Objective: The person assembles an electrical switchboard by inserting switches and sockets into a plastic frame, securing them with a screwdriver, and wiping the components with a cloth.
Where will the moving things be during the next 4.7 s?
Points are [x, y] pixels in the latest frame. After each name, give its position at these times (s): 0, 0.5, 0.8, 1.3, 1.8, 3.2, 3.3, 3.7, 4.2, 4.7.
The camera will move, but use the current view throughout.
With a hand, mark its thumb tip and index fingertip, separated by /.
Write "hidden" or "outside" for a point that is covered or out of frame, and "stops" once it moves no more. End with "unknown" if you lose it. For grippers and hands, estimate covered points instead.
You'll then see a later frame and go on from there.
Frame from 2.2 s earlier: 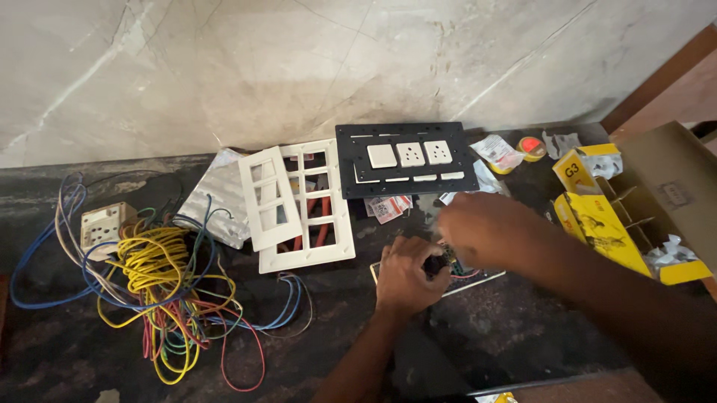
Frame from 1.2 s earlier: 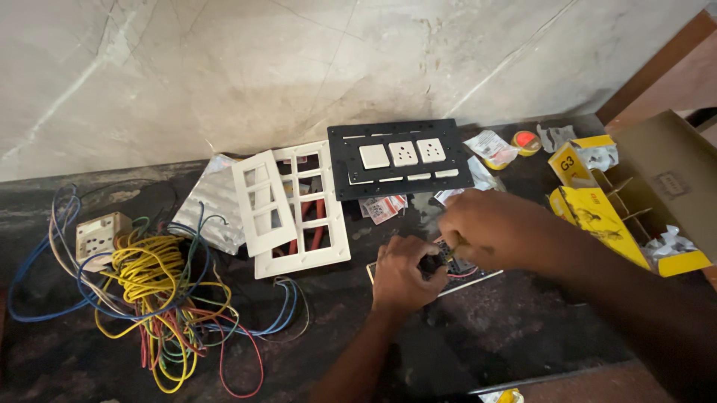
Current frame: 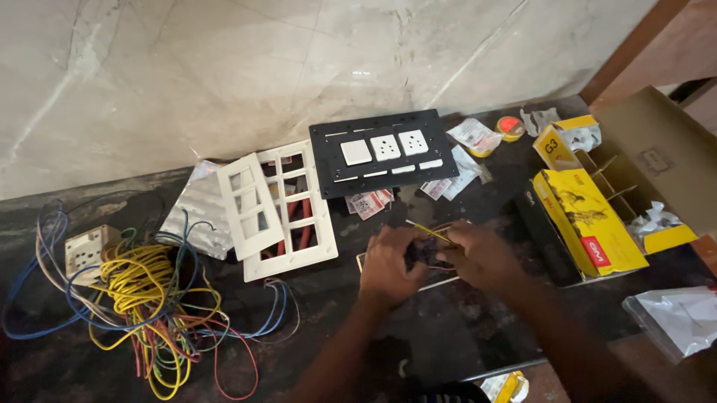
yellow screwdriver: [437, 235] [431, 241] [441, 250] [506, 217] [523, 319] [482, 299] [501, 289] [487, 244] [494, 223] [457, 203]
black switchboard with switches between two sockets: [426, 262] [421, 262] [422, 262] [435, 261] [440, 265] [425, 258] [424, 257] [406, 233] stops
long red wire: [441, 268] [441, 268] [441, 268] [441, 268] [441, 268] [438, 233] [438, 231] [412, 206] stops
short red wire: hidden hidden hidden [446, 230] [446, 230] [498, 307] [502, 313] [461, 276] stops
left hand: [420, 263]/[420, 238] [422, 265]/[419, 243] [429, 270]/[423, 243] [431, 268]/[427, 239] [425, 275]/[429, 253] [418, 277]/[395, 233] [416, 274]/[392, 232] [402, 252]/[371, 220] stops
right hand: [441, 257]/[442, 243] [441, 258]/[444, 247] [439, 267]/[434, 248] [485, 233]/[479, 246] [546, 345]/[532, 312] [487, 321]/[482, 314] [500, 312]/[489, 307] [502, 256]/[499, 243] [480, 227]/[490, 218] [458, 212]/[470, 201]

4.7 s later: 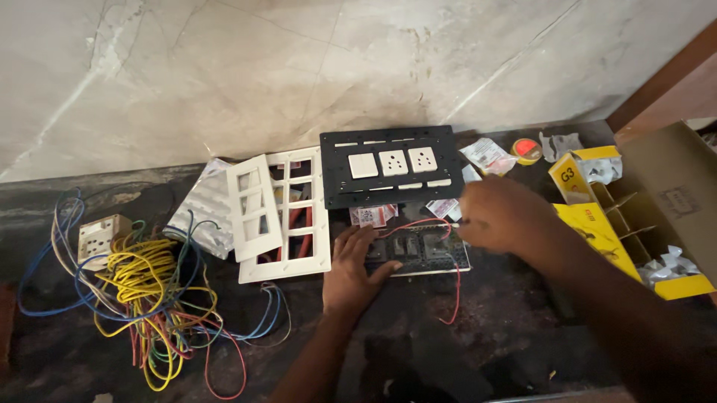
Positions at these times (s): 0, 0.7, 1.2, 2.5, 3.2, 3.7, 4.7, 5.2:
yellow screwdriver: [464, 224] [465, 228] [466, 231] [452, 229] [484, 229] [462, 247] [497, 307] [484, 239]
right hand: [464, 233]/[476, 223] [454, 245]/[467, 243] [464, 245]/[474, 233] [458, 235]/[467, 227] [493, 253]/[494, 232] [453, 259]/[463, 258] [496, 321]/[502, 309] [478, 245]/[490, 236]

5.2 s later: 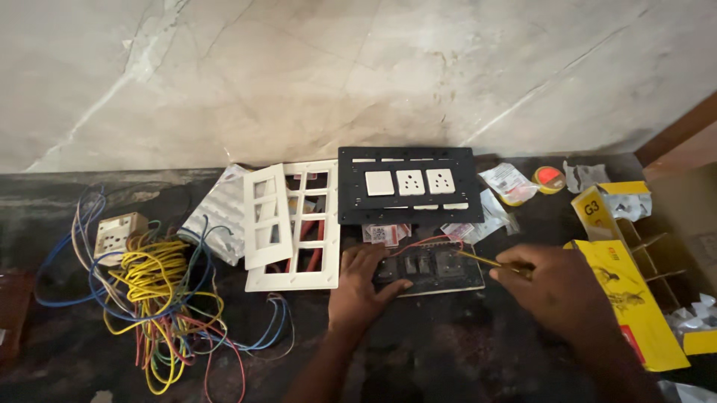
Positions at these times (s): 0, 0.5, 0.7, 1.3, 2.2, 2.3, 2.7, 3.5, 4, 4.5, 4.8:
yellow screwdriver: [496, 265] [491, 260] [482, 256] [459, 244] [488, 194] [491, 188] [479, 230] [488, 282] [497, 265] [516, 256] [488, 261]
black switchboard with switches between two sockets: [420, 271] [417, 273] [417, 269] [419, 269] [418, 268] [418, 268] [422, 265] [419, 267] [420, 268] [426, 270] [403, 276]
long red wire: [428, 240] [428, 240] [428, 240] [428, 240] [428, 240] [428, 240] [427, 240] [454, 320] [432, 358] stops
left hand: [409, 284]/[386, 250] [409, 287]/[383, 252] [410, 287]/[385, 253] [410, 285]/[385, 252] [410, 284]/[385, 250] [408, 285]/[384, 248] [410, 285]/[383, 243] [409, 286]/[387, 251] [407, 299]/[385, 249] [405, 289]/[373, 250] [338, 249]/[385, 231]
right hand: [490, 272]/[502, 263] [488, 272]/[490, 258] [472, 252]/[478, 237] [464, 241]/[467, 231] [488, 230]/[496, 219] [503, 212]/[509, 204] [464, 248]/[468, 251] [479, 304]/[478, 309] [479, 276]/[489, 273] [483, 290]/[490, 287] [455, 327]/[468, 321]

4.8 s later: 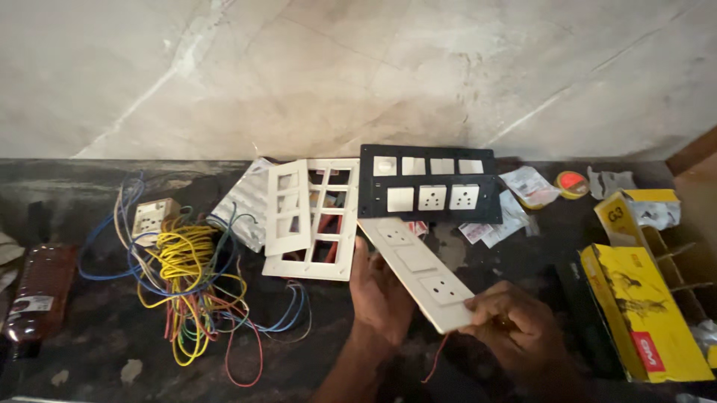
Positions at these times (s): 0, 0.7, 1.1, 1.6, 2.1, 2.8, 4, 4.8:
yellow screwdriver: [505, 264] [449, 271] [442, 271] [442, 271] [442, 278] [452, 269] [462, 255] [612, 255]
black switchboard with switches between two sockets: [417, 272] [344, 222] [341, 213] [341, 215] [339, 222] [368, 200] [387, 207] [400, 236]
white three-window cover plate: [416, 273] [344, 217] [342, 207] [342, 209] [339, 216] [375, 193] [394, 200] [529, 201]
left hand: [355, 242]/[402, 228] [315, 211]/[346, 194] [318, 197]/[340, 194] [317, 196]/[343, 196] [319, 202]/[338, 207] [375, 182]/[368, 185] [424, 228]/[393, 204] [383, 270]/[418, 237]
right hand: [467, 327]/[480, 321] [452, 294]/[442, 280] [446, 294]/[451, 269] [443, 294]/[448, 267] [441, 296]/[446, 273] [459, 281]/[456, 268] [433, 268]/[437, 243] [576, 246]/[556, 252]

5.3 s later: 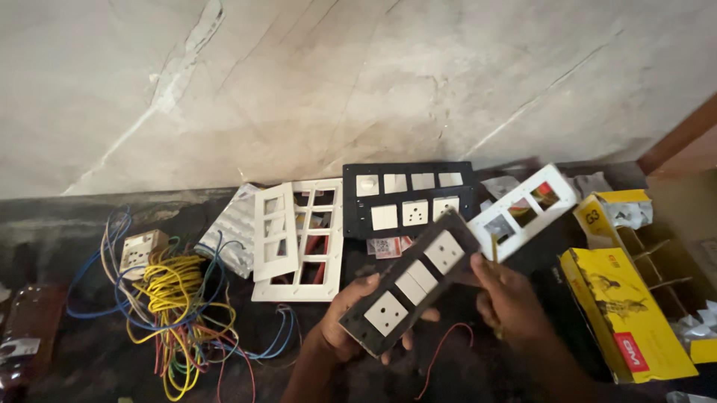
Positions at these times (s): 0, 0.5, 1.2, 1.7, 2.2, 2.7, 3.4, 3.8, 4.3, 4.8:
yellow screwdriver: [495, 263] [517, 274] [513, 280] [498, 293] [507, 270] [469, 273] [469, 274] [468, 271] [462, 276] [488, 260]
black switchboard with switches between two sockets: [414, 283] [436, 277] [429, 284] [425, 285] [428, 296] [422, 295] [424, 297] [423, 298] [423, 296] [438, 285]
left hand: [372, 270]/[424, 277] [343, 261]/[356, 272] [336, 260]/[357, 267] [330, 263]/[349, 258] [395, 302]/[362, 261] [414, 312]/[379, 271] [413, 286]/[386, 276] [412, 306]/[385, 268] [393, 282]/[380, 283] [391, 260]/[403, 270]
right hand: [478, 260]/[473, 272] [490, 286]/[492, 294] [484, 294]/[486, 295] [485, 297]/[486, 281] [481, 279]/[481, 278] [433, 309]/[485, 274] [431, 293]/[481, 284] [433, 292]/[480, 281] [435, 312]/[485, 270] [449, 278]/[490, 263]

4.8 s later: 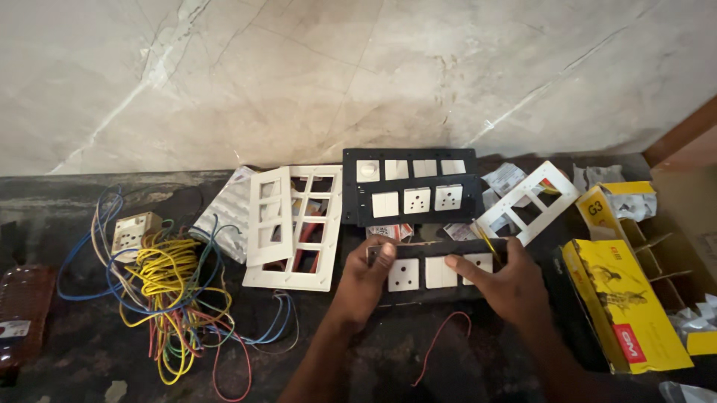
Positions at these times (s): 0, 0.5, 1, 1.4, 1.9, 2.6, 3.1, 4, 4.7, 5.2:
yellow screwdriver: [491, 246] [472, 241] [479, 242] [460, 252] [431, 241] [411, 252] [418, 234] [416, 240] [460, 283] [438, 265]
black switchboard with switches between two sockets: [439, 271] [423, 258] [431, 271] [423, 262] [421, 264] [421, 265] [421, 267] [422, 266] [423, 263] [421, 259]
left hand: [393, 244]/[405, 254] [373, 229]/[389, 241] [393, 253]/[395, 264] [387, 244]/[392, 253] [384, 243]/[392, 256] [389, 241]/[394, 252] [390, 245]/[394, 253] [390, 244]/[391, 255] [389, 241]/[390, 252] [387, 239]/[388, 250]
right hand: [451, 264]/[492, 250] [439, 273]/[481, 236] [439, 262]/[485, 256] [428, 278]/[470, 256] [419, 273]/[444, 244] [411, 291]/[422, 240] [410, 264]/[431, 242] [408, 275]/[422, 241] [463, 296]/[468, 278] [448, 290]/[442, 275]

